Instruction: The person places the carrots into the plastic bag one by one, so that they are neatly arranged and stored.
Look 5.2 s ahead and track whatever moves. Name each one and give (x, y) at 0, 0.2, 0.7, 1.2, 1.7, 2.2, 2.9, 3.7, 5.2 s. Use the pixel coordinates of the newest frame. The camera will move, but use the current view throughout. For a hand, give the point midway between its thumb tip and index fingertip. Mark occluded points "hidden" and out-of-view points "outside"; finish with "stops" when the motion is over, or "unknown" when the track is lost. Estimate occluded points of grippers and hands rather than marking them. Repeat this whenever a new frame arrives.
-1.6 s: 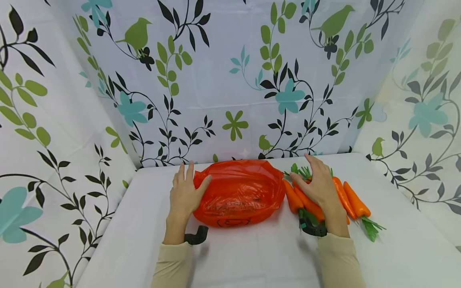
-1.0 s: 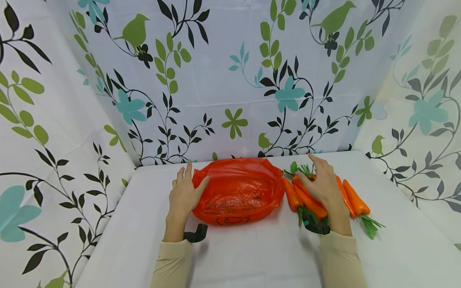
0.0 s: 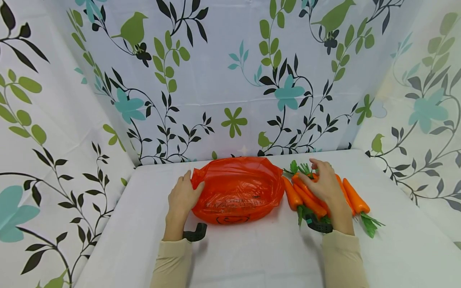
toy carrot with broad green leaves: hidden hidden (320, 190) (319, 192) (318, 191) (318, 191) (316, 183) (309, 173) (293, 167)
right hand: (301, 166) (305, 169) (309, 177) (309, 183) (310, 189) (312, 190) (311, 180) (305, 173) (288, 165)

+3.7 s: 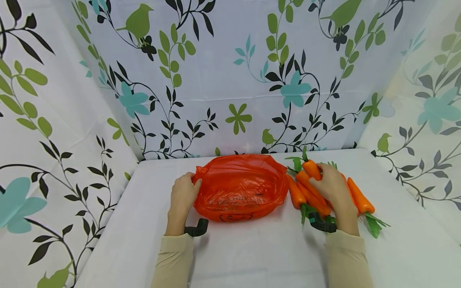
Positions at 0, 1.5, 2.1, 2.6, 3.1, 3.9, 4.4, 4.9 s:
toy carrot with broad green leaves: (314, 172) (298, 165) (284, 164) (268, 166) (258, 169) (248, 174) (244, 175) (243, 177)
right hand: (310, 172) (293, 163) (282, 163) (266, 167) (256, 169) (247, 174) (243, 175) (242, 176)

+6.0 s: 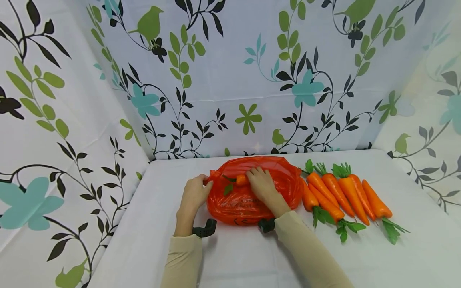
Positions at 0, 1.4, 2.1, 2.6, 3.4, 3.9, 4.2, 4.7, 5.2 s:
right hand: (245, 177) (256, 175) (291, 165) (307, 163) (315, 170) (313, 174) (314, 175) (325, 175) (339, 176)

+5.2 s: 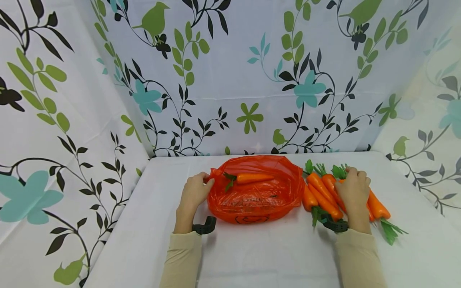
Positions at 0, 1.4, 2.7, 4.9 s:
toy carrot with short green stalks: hidden (360, 195) (360, 192) (316, 161)
right hand: (339, 176) (357, 189) (358, 190) (313, 159)

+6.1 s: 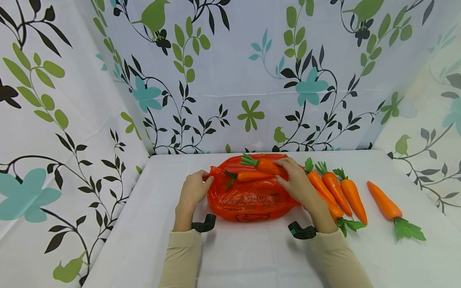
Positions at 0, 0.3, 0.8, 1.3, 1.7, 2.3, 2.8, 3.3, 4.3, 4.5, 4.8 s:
toy carrot with short green stalks: (272, 168) (265, 173) (259, 178) (256, 182) (255, 183) (254, 186) (255, 186) stops
right hand: (270, 169) (264, 174) (258, 179) (254, 182) (253, 183) (252, 185) (252, 185) (253, 185) (263, 171) (269, 167) (281, 162)

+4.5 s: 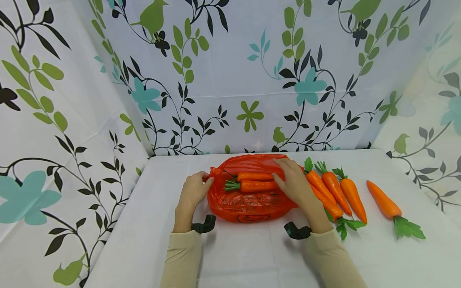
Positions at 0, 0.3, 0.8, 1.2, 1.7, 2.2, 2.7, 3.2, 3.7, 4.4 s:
right hand: (269, 167) (280, 162) (295, 159) (307, 159) (319, 159) (328, 163) (329, 169) (337, 174) (344, 180) (346, 186)

